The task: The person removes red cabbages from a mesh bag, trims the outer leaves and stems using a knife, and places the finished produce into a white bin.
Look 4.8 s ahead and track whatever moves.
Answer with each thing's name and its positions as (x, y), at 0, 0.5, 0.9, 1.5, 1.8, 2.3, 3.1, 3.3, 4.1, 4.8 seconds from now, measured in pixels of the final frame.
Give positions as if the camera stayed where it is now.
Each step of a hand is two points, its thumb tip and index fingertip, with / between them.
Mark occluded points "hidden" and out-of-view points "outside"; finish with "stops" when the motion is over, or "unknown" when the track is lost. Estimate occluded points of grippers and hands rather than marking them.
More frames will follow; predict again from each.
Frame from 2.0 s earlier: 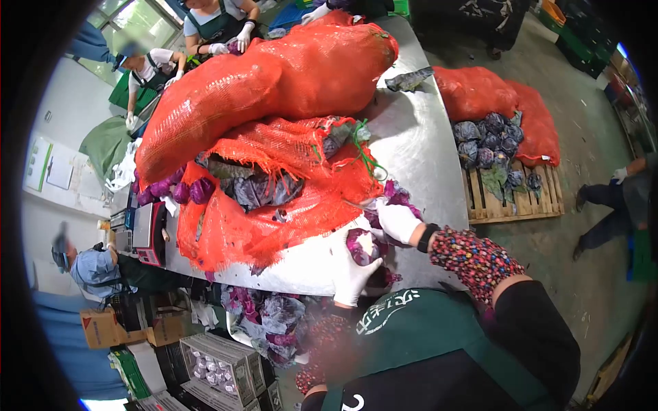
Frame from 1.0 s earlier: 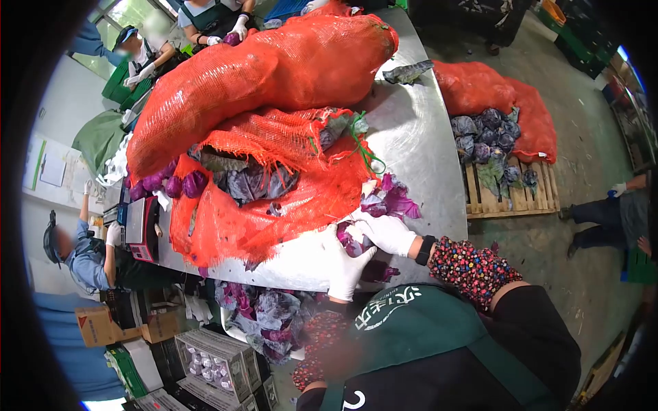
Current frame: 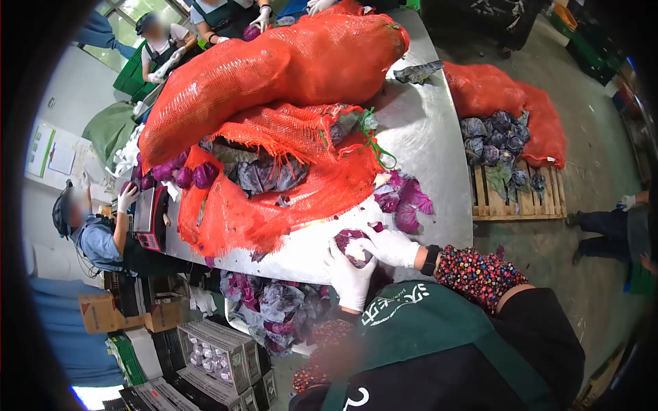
red cabbage: (353, 248) (350, 244) (348, 245) (360, 234) (357, 239) (360, 239) (348, 248) (348, 247) (347, 251) (351, 256)
small knife: (368, 230) (355, 222) (372, 202) (359, 208) (353, 211) (342, 217) (362, 223) (368, 223) (370, 225) (360, 230)
left hand: (375, 257)/(333, 240) (372, 250)/(326, 238) (366, 252)/(328, 242) (374, 247)/(350, 224) (370, 255)/(343, 226) (372, 262)/(350, 230) (362, 266)/(332, 238) (365, 264)/(333, 237) (364, 271)/(329, 241) (370, 273)/(339, 240)
right hand: (366, 248)/(360, 241) (367, 226)/(366, 239) (380, 206)/(379, 220) (367, 227)/(368, 220) (391, 214)/(393, 208) (366, 226)/(361, 217) (367, 247)/(362, 224) (369, 245)/(362, 229) (365, 245)/(366, 234) (367, 252)/(369, 242)

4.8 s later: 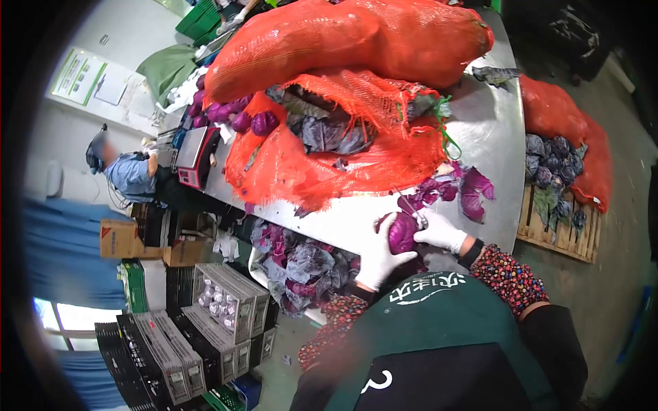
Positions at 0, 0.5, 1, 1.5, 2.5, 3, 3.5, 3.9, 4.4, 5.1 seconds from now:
red cabbage: (399, 233) (391, 241) (414, 223) (400, 234) (371, 247) (400, 233) (389, 235) (390, 231) (389, 225) (382, 226)
small knife: (413, 211) (413, 196) (417, 186) (404, 197) (395, 205) (390, 209) (426, 186) (417, 207) (418, 205) (430, 172)
left hand: (413, 255)/(392, 215) (401, 261)/(377, 227) (421, 241)/(404, 202) (415, 249)/(394, 216) (384, 261)/(354, 234) (407, 249)/(388, 209) (400, 254)/(374, 220) (405, 248)/(372, 219) (402, 240)/(372, 212) (382, 238)/(365, 208)
right hand: (414, 234)/(418, 224) (415, 228)/(415, 221) (429, 211)/(429, 193) (407, 216)/(410, 206) (419, 212)/(418, 187) (404, 233)/(410, 218) (429, 204)/(432, 205) (407, 236)/(420, 222) (415, 228)/(421, 225) (423, 206)/(431, 199)

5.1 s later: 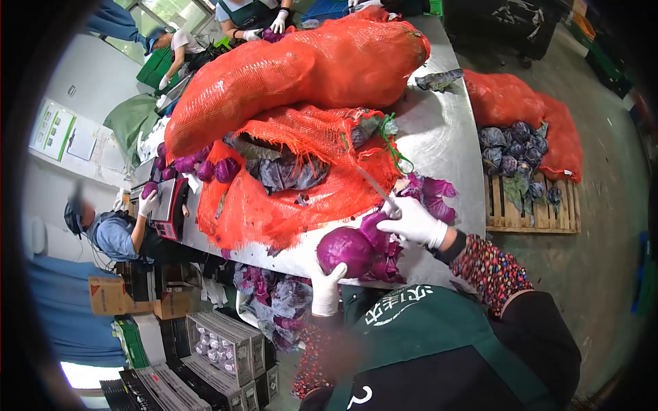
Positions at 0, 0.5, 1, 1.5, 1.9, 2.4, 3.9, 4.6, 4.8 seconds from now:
red cabbage: (344, 253) (355, 258) (337, 252) (363, 248) (370, 244) (346, 268) (210, 208) (201, 194) (201, 194)
small knife: (380, 193) (381, 208) (367, 205) (362, 227) (363, 237) (402, 192) (391, 177) (402, 175) (419, 175)
loose purple cabbage leaves: (422, 199) (422, 199) (422, 199) (422, 199) (422, 199) (399, 216) (392, 211) stops
left hand: (346, 264)/(326, 239) (362, 264)/(338, 251) (307, 258)/(341, 238) (380, 261)/(352, 236) (388, 258)/(359, 231) (329, 274)/(337, 256) (197, 209)/(204, 212) (225, 196)/(214, 206) (219, 204)/(204, 217)
right hand: (379, 227)/(387, 219) (379, 228)/(388, 221) (370, 237)/(364, 206) (376, 242)/(373, 224) (384, 243)/(374, 229) (416, 208)/(411, 202) (399, 186)/(393, 183) (407, 193)/(403, 189) (417, 189)/(413, 184)

